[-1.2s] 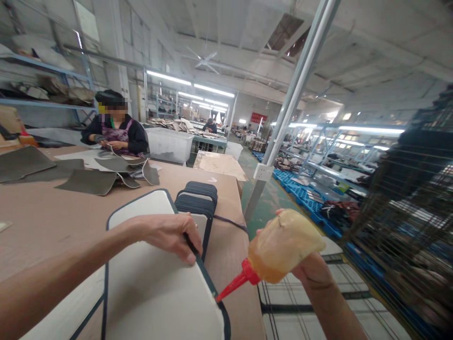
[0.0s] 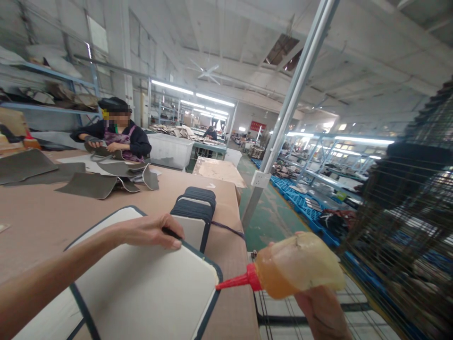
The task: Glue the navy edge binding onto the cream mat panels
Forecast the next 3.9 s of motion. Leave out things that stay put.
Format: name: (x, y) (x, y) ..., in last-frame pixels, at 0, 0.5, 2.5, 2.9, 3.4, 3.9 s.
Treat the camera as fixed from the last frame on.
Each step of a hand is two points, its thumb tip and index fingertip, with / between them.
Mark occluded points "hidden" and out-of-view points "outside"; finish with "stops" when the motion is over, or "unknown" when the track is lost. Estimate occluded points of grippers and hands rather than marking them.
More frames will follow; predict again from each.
glue squeeze bottle with red nozzle: (294, 266) (289, 268) (285, 276) (287, 263) (284, 253) (275, 256)
cream mat panel with navy binding: (145, 283) (136, 289) (139, 274) (158, 268) (166, 267) (164, 269)
left hand: (184, 247)/(170, 254) (179, 246)/(163, 252) (176, 226)/(171, 237) (178, 226)/(176, 236) (178, 227)/(177, 239) (177, 229)/(178, 242)
right hand: (300, 273)/(300, 238) (296, 281)/(300, 244) (286, 288)/(295, 264) (283, 272)/(298, 252) (282, 261)/(298, 243) (275, 264)/(288, 242)

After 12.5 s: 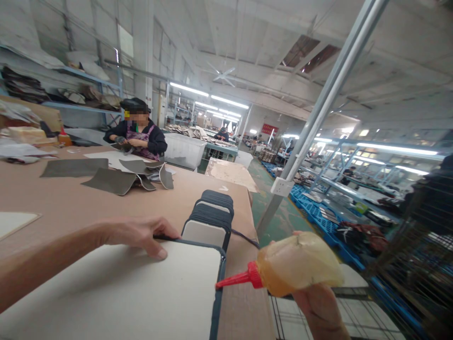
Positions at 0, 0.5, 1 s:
glue squeeze bottle with red nozzle: (295, 264) (298, 275) (299, 281)
right hand: (302, 271)/(290, 236) (312, 284)/(294, 262) (320, 278)/(303, 248)

